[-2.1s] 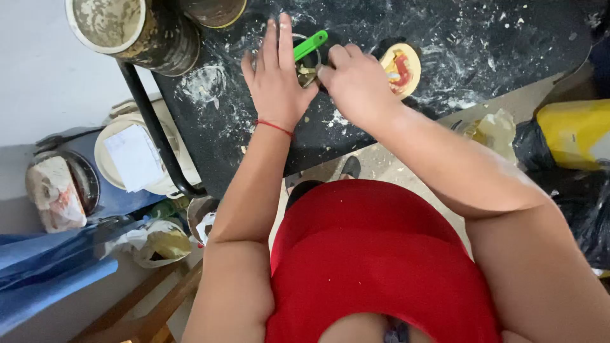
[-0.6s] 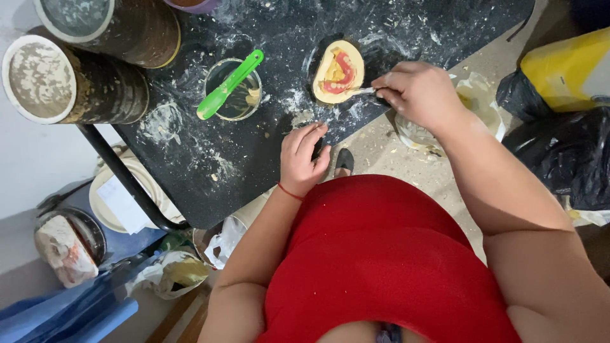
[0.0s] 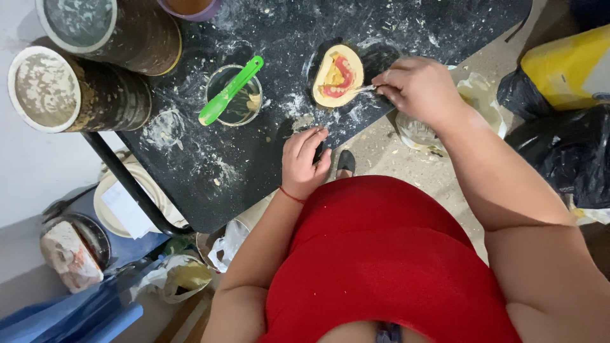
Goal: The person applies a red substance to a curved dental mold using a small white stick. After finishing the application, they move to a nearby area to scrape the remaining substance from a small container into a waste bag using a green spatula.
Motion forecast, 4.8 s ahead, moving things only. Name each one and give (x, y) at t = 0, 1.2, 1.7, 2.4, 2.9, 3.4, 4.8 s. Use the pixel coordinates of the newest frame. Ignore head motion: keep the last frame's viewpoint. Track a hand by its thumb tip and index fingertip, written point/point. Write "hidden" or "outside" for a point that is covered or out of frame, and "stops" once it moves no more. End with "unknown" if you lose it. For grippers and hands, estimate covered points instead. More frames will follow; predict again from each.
small thin metal spatula: (370, 88) (378, 74) (379, 70) (381, 69) (375, 61) (381, 91) (375, 77)
left hand: (327, 148)/(326, 132) (328, 149)/(328, 134) (328, 148)/(329, 134) (327, 149)/(329, 134) (327, 149)/(329, 134) (324, 127)/(309, 101) (330, 108)/(324, 52)
right hand: (378, 91)/(374, 82) (386, 75)/(383, 69) (388, 71)/(383, 64) (392, 71)/(386, 64) (384, 68)/(381, 59) (386, 104)/(386, 94) (387, 76)/(378, 72)

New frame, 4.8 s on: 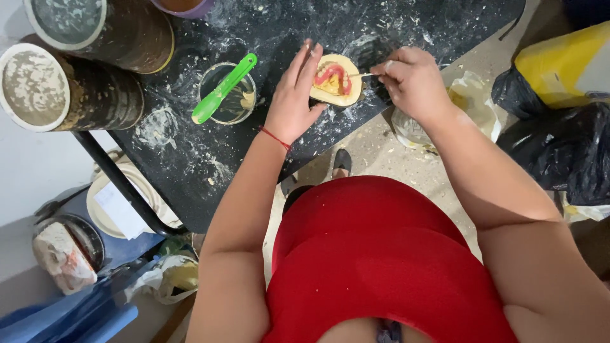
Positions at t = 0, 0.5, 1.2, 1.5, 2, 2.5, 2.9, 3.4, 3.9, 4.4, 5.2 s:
small thin metal spatula: (370, 74) (373, 87) (379, 94) (372, 88) (371, 83) (374, 76) (376, 75) (377, 74) (379, 73) (370, 65) (371, 93)
left hand: (325, 105)/(319, 48) (324, 106)/(314, 48) (341, 116)/(309, 72) (329, 145)/(312, 114) (322, 151)/(318, 130) (321, 151)/(318, 131) (321, 152)/(318, 131) (321, 151)/(318, 132) (317, 149)/(310, 126) (336, 131)/(290, 84) (322, 148)/(317, 126)
right hand: (382, 73)/(373, 69) (385, 94)/(376, 84) (395, 98)/(382, 91) (384, 86)/(375, 83) (382, 76)/(375, 77) (390, 64)/(376, 67) (384, 68)/(376, 67) (384, 69)/(376, 68) (389, 69)/(378, 66) (383, 75)/(376, 74) (385, 92)/(378, 92)

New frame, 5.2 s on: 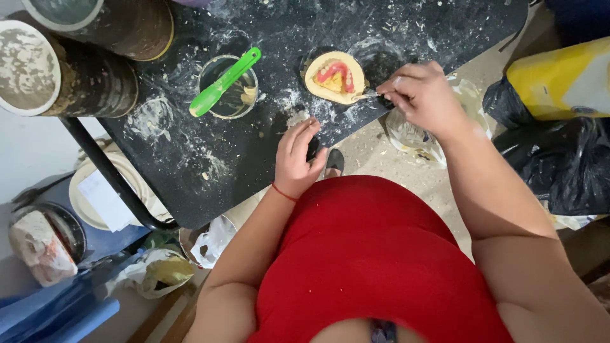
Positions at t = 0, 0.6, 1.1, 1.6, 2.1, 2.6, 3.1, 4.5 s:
small thin metal spatula: (375, 94) (379, 86) (376, 92) (378, 90) (375, 95) (372, 98) (377, 90) (376, 62)
left hand: (322, 147)/(318, 124) (320, 147)/(318, 126) (320, 148)/(318, 126) (320, 147)/(318, 127) (320, 148)/(319, 127) (321, 147)/(320, 127) (322, 148)/(320, 127) (316, 121)/(304, 92)
right hand: (388, 94)/(381, 94) (396, 85)/(387, 84) (392, 88)/(383, 91) (396, 86)/(386, 87) (385, 94)/(380, 93) (383, 96)/(377, 97) (391, 89)/(385, 86) (388, 65)/(384, 59)

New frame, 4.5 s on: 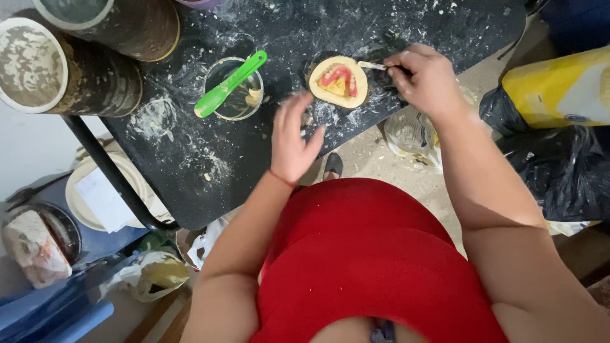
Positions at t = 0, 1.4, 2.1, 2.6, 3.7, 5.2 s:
small thin metal spatula: (380, 67) (358, 106) (374, 100) (370, 97) (382, 96) (367, 103)
left hand: (320, 123)/(309, 94) (320, 148)/(308, 123) (319, 148)/(315, 128) stops
right hand: (392, 70)/(388, 64) (364, 108)/(363, 108) (388, 107)/(385, 103) (376, 109)/(374, 102) (396, 104)/(392, 97) (378, 113)/(375, 107)

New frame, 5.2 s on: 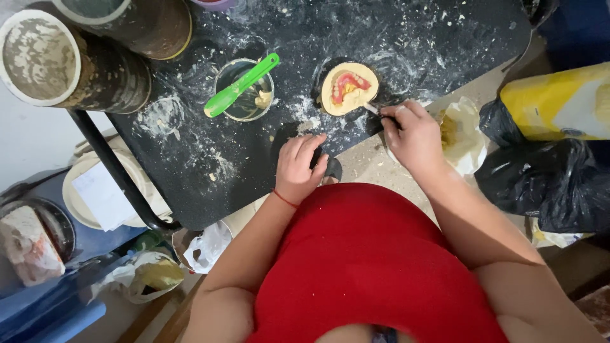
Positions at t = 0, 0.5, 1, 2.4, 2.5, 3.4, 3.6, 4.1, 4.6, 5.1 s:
small thin metal spatula: (375, 111) (377, 99) (257, 90) (363, 100) (363, 100) (368, 99) (370, 97) (369, 97) (369, 112) (365, 106)
left hand: (325, 154)/(323, 136) (323, 153)/(323, 137) (267, 128)/(225, 76) (308, 159)/(309, 141) stops
right hand: (385, 121)/(383, 115) (386, 110)/(384, 100) (270, 85)/(274, 85) (374, 112)/(368, 104) (374, 113)/(367, 104) (380, 111)/(374, 104) (381, 105)/(375, 104) (378, 104)/(372, 101) (378, 122)/(374, 114) (374, 117)/(370, 109)

